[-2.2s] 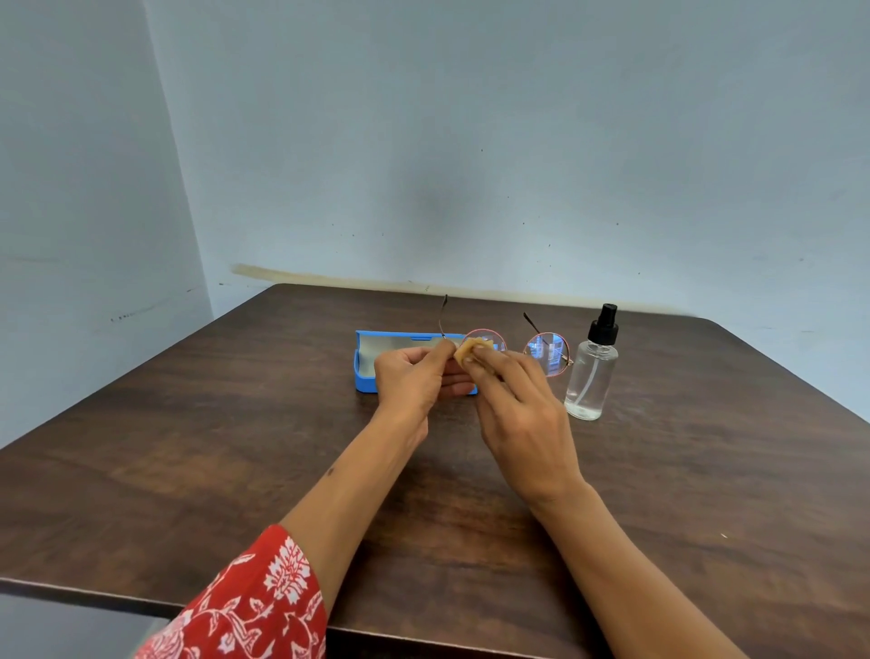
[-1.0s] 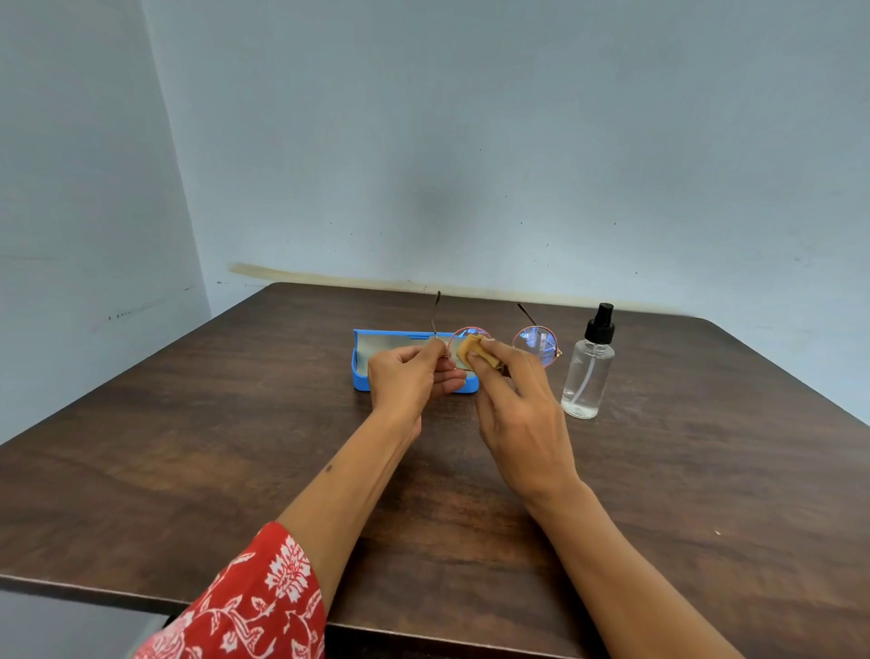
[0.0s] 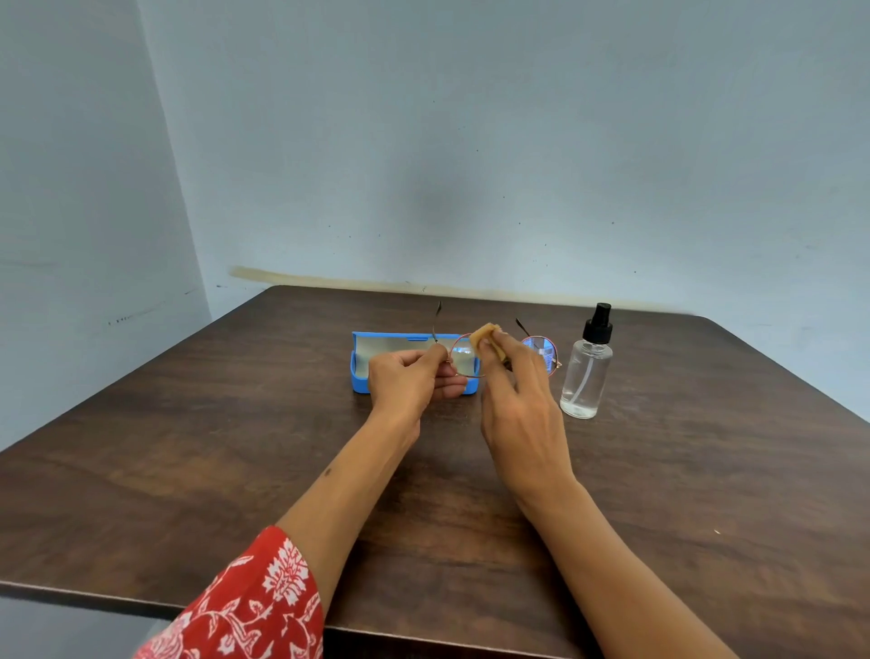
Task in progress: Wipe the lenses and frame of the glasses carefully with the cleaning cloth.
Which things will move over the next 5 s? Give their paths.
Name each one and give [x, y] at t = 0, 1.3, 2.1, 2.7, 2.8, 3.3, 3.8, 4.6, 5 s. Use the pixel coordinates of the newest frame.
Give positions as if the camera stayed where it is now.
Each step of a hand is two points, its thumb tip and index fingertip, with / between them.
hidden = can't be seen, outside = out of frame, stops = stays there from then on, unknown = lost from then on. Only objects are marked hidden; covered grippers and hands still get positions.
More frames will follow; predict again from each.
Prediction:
round metal-frame glasses: [506, 355] [508, 349] [506, 354] [497, 346] [498, 346] [503, 348] [499, 351] [480, 338] [478, 337]
yellow cleaning cloth: [484, 337] [478, 333] [472, 343] [460, 352] [486, 343] [478, 342] [457, 350] [484, 349] [517, 342]
left hand: [444, 355]/[453, 364] [445, 344]/[452, 354] [444, 347]/[453, 358] [439, 343]/[446, 353] [442, 344]/[447, 353] [443, 347]/[448, 354] [444, 345]/[449, 354] [426, 341]/[433, 350] [424, 340]/[430, 349]
right hand: [501, 383]/[490, 341] [498, 374]/[487, 333] [492, 379]/[482, 342] [488, 383]/[474, 347] [498, 379]/[494, 337] [493, 382]/[490, 339] [484, 381]/[470, 345] [504, 379]/[494, 345] [528, 374]/[524, 338]

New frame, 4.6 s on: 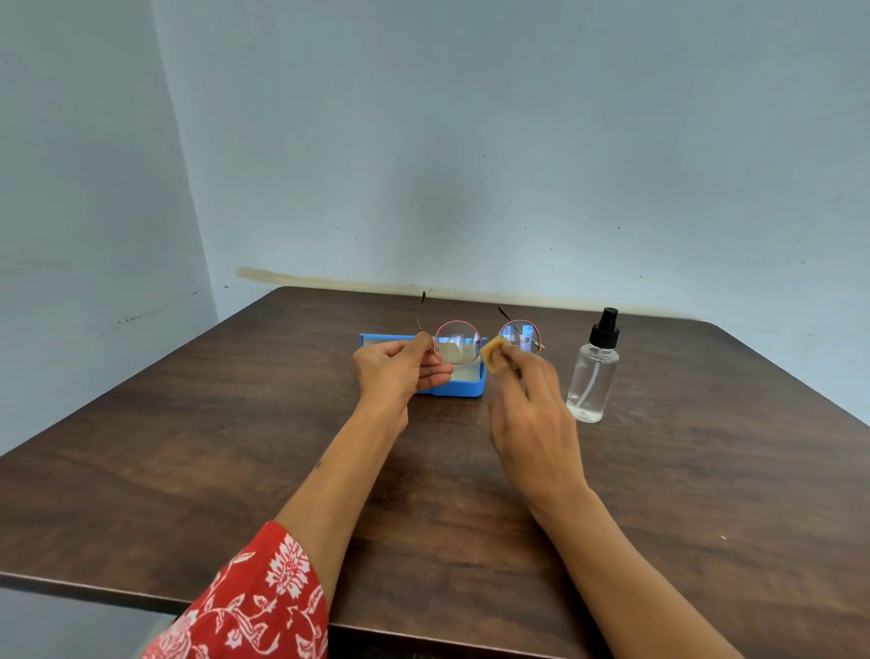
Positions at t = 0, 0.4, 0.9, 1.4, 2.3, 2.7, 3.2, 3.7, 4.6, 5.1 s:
round metal-frame glasses: [488, 341] [486, 340] [488, 342] [475, 355] [462, 359] stops
yellow cleaning cloth: [492, 352] [524, 345] [514, 342] [479, 354] [489, 352] [498, 349] [501, 350] [502, 352] [481, 358] [464, 367]
left hand: [434, 343]/[441, 352] [432, 342]/[437, 351] [435, 344]/[441, 353] [424, 353]/[427, 363] [409, 354]/[415, 359] stops
right hand: [512, 382]/[502, 348] [535, 377]/[531, 341] [528, 375]/[526, 337] [502, 385]/[492, 348] [511, 381]/[500, 350] [517, 374]/[508, 346] [516, 374]/[509, 346] [514, 377]/[509, 346] [496, 385]/[487, 351] [483, 396]/[468, 363]

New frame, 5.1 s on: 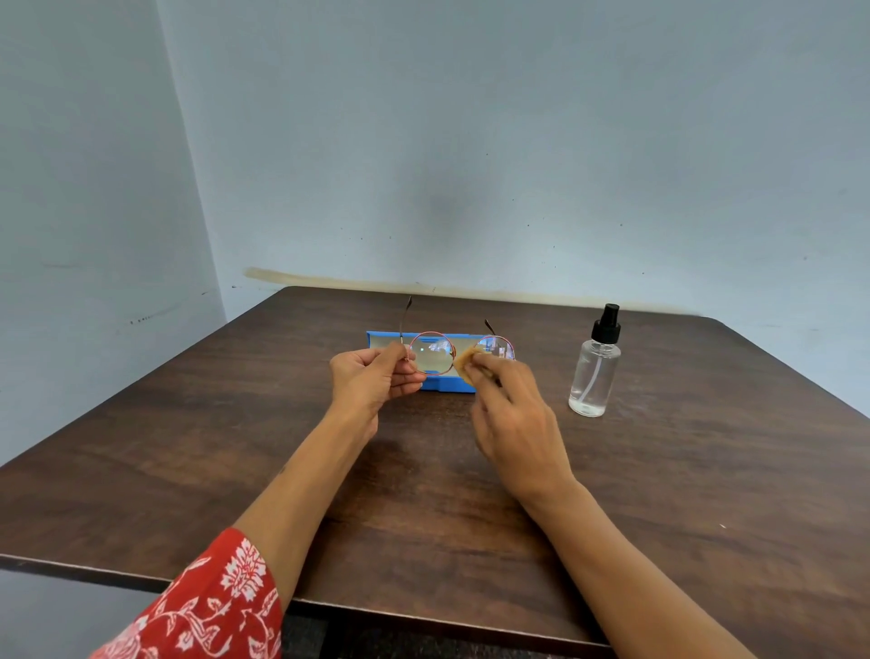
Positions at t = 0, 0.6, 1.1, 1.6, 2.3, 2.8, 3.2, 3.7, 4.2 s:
round metal-frame glasses: [462, 355] [462, 354] [462, 353] [457, 349] [480, 369] [482, 377] [482, 385] [485, 403] [490, 417]
yellow cleaning cloth: [469, 363] [502, 348] [510, 350] [505, 357] [538, 383] [541, 376] [538, 378] [540, 389] [553, 380]
left hand: [412, 352]/[416, 358] [413, 352]/[417, 358] [411, 351]/[416, 356] [406, 348]/[411, 353] [425, 342]/[429, 341] [432, 348]/[432, 342] [432, 360]/[438, 350] [441, 384]/[437, 375] [442, 403]/[445, 402]
right hand: [488, 391]/[473, 358] [513, 377]/[507, 345] [521, 370]/[518, 343] [516, 378]/[509, 356] [552, 379]/[547, 371] [566, 373]/[546, 359] [541, 381]/[543, 374] [536, 386]/[546, 372] [553, 370]/[564, 356]

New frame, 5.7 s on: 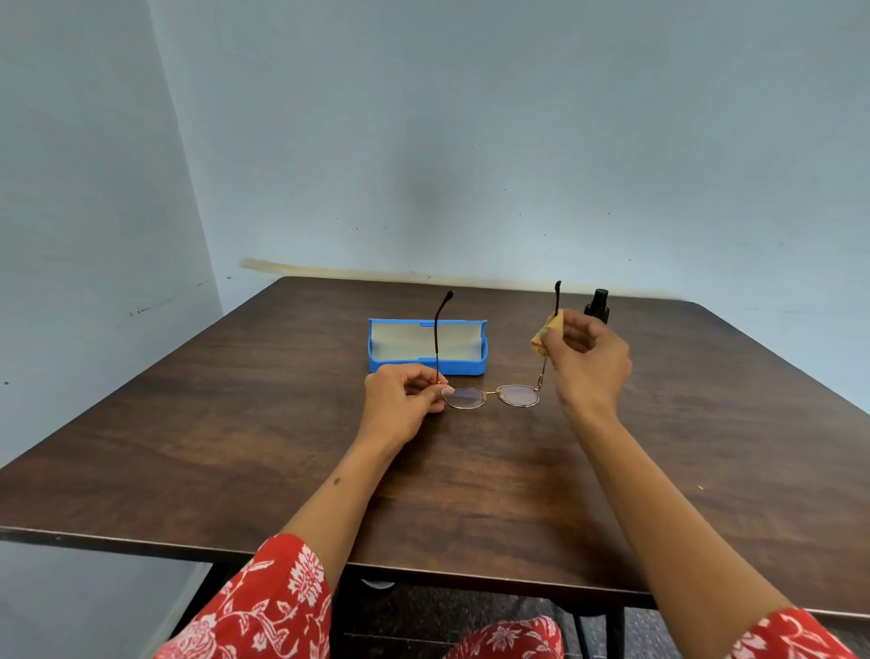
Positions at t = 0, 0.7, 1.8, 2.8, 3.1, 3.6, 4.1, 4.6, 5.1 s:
yellow cleaning cloth: [546, 336] [544, 371] [557, 313] [455, 355] [438, 366] [440, 343] [439, 331] stops
right hand: [549, 326]/[555, 315] [541, 362]/[544, 351] [561, 298]/[565, 291] [452, 346]/[457, 332] [435, 362]/[440, 347] [438, 341]/[440, 325] [439, 327]/[442, 312] stops

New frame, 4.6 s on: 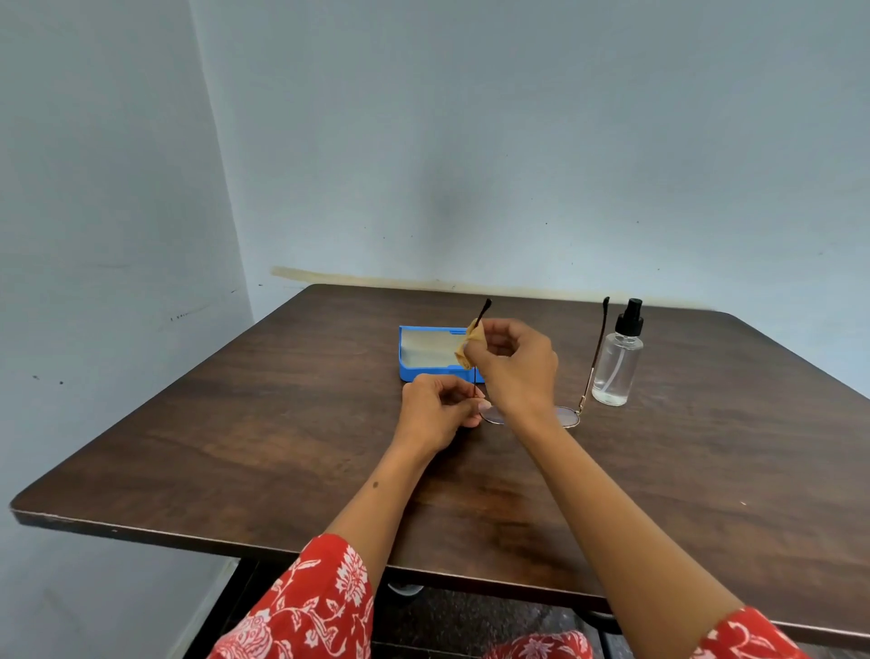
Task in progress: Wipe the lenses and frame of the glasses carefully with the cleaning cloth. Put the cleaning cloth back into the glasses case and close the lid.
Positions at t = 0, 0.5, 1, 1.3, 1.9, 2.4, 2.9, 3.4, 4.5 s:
round metal-frame glasses: [530, 412] [530, 411] [529, 410] [530, 410] [527, 409] [560, 420] [574, 424] stops
yellow cleaning cloth: [470, 345] [470, 341] [477, 315] [486, 304] [586, 391] [601, 399] [623, 406] [558, 423] [498, 467]
left hand: [482, 405]/[483, 398] [482, 404]/[484, 397] [484, 405]/[485, 399] [485, 404]/[484, 398] [483, 402]/[482, 395] [514, 412]/[512, 408] [530, 415]/[525, 408] [528, 415]/[524, 407] [468, 458]/[471, 443]
right hand: [469, 339]/[471, 328] [469, 339]/[473, 324] [469, 316]/[480, 303] [483, 307]/[490, 292] [583, 369]/[583, 379] [595, 382]/[597, 391] [622, 390]/[626, 387] [573, 428]/[570, 380] [484, 434]/[492, 436]

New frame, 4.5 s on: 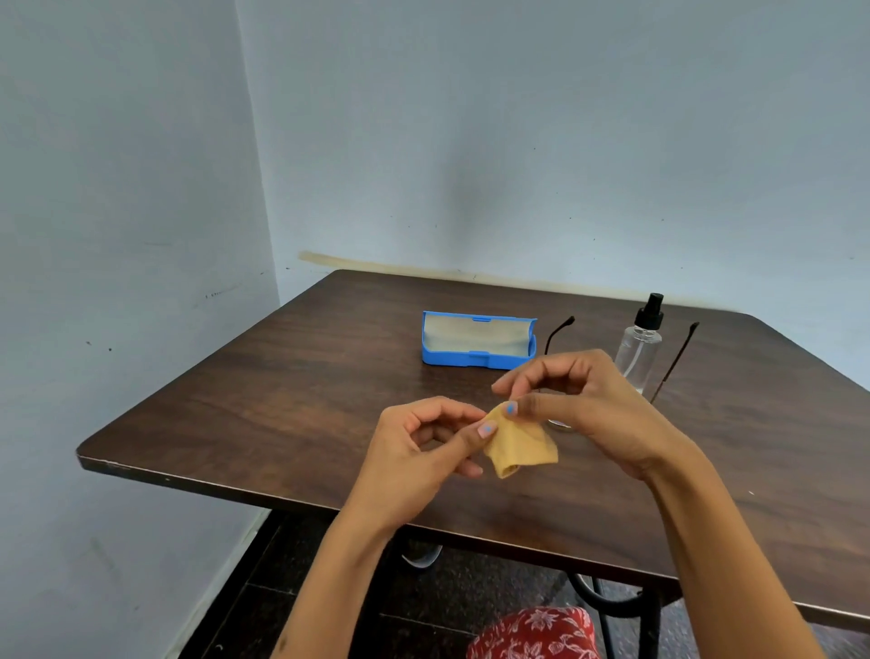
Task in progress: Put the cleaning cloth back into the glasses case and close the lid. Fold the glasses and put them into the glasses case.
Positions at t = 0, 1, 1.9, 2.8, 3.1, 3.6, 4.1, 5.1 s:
yellow cleaning cloth: [518, 440] [454, 419] [445, 339] [464, 343] [462, 347] stops
left hand: [491, 430]/[493, 418] [427, 430]/[428, 419] [411, 327]/[403, 329] [435, 331]/[423, 334] [431, 338]/[419, 333] [414, 342]/[407, 332] [413, 330]/[401, 321] [534, 390]/[538, 384]
right hand: [506, 410]/[514, 411] [488, 381]/[478, 382] [493, 332]/[493, 340] [511, 337]/[516, 340] [507, 345]/[512, 342] [508, 350]/[507, 342] [499, 328]/[506, 305] [640, 402]/[628, 388]

